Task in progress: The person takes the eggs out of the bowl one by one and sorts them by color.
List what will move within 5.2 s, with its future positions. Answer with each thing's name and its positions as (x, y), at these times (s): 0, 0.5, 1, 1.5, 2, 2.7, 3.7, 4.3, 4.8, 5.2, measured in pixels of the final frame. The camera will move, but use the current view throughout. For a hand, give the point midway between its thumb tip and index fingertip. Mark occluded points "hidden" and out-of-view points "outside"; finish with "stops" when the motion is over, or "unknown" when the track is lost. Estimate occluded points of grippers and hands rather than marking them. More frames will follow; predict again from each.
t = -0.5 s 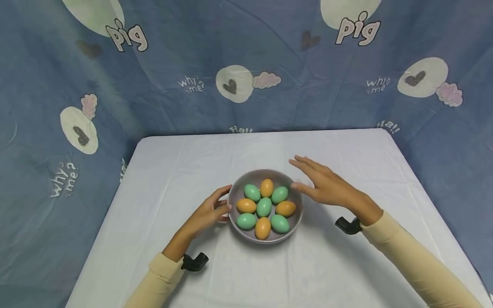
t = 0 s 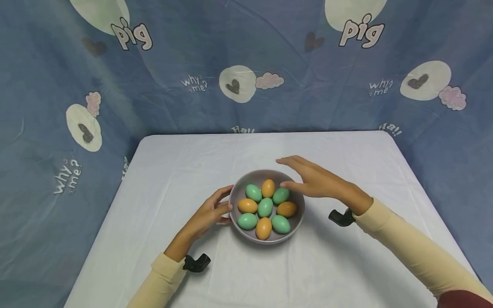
right hand: (271, 174) (257, 176) (251, 182) (247, 189) (243, 193) (240, 198) (241, 204) (242, 203) (244, 199) (247, 198)

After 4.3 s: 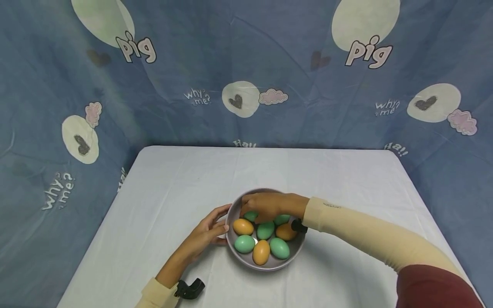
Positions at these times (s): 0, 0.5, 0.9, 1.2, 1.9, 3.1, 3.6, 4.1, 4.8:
green egg: (251, 216) (253, 214) (257, 211) (259, 211) (276, 205) (319, 204) (324, 214) (323, 221) (323, 222)
right hand: (241, 220) (243, 216) (246, 216) (247, 214) (264, 207) (306, 206) (311, 215) (312, 221) (311, 222)

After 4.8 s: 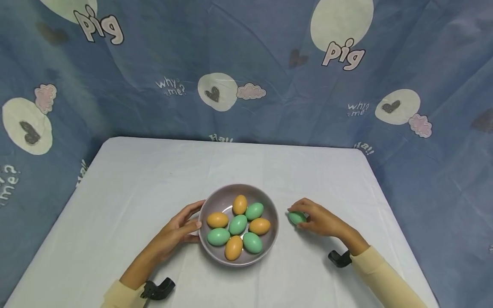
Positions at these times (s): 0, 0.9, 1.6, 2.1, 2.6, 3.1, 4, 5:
right hand: (286, 218) (286, 219) (288, 218) (288, 213) (289, 204) (269, 208) (230, 216) (214, 225)

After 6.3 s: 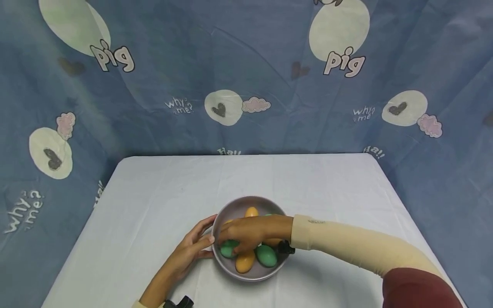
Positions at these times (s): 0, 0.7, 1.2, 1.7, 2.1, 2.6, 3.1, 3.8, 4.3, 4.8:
green egg: (230, 249) (229, 251) (230, 251) (229, 249) (235, 239) (262, 215) (304, 203) (324, 212) (324, 219) (324, 221)
right hand: (218, 249) (220, 253) (220, 255) (220, 253) (225, 243) (249, 220) (292, 204) (313, 211) (312, 216) (311, 219)

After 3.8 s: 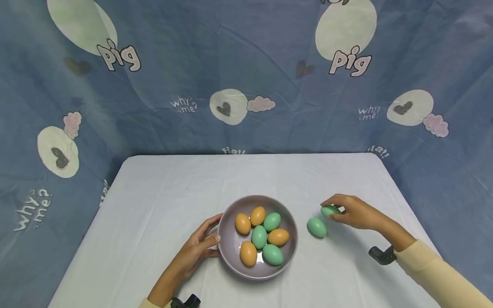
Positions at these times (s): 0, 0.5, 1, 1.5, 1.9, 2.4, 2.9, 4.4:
green egg: (330, 211) (330, 218) (330, 221) (329, 221) (332, 224) stops
right hand: (318, 211) (317, 216) (316, 218) (316, 217) (316, 207) (293, 206) (265, 217) (247, 236)

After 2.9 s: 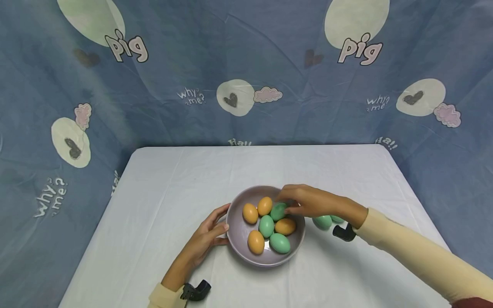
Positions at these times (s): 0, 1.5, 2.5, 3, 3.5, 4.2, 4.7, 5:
green egg: (267, 226) (267, 226) (265, 228) (263, 229) (264, 228) (271, 220) (286, 208) (298, 206)
right hand: (273, 208) (255, 226) (251, 231) (252, 236) (253, 237) (258, 224) (273, 213) (283, 209)

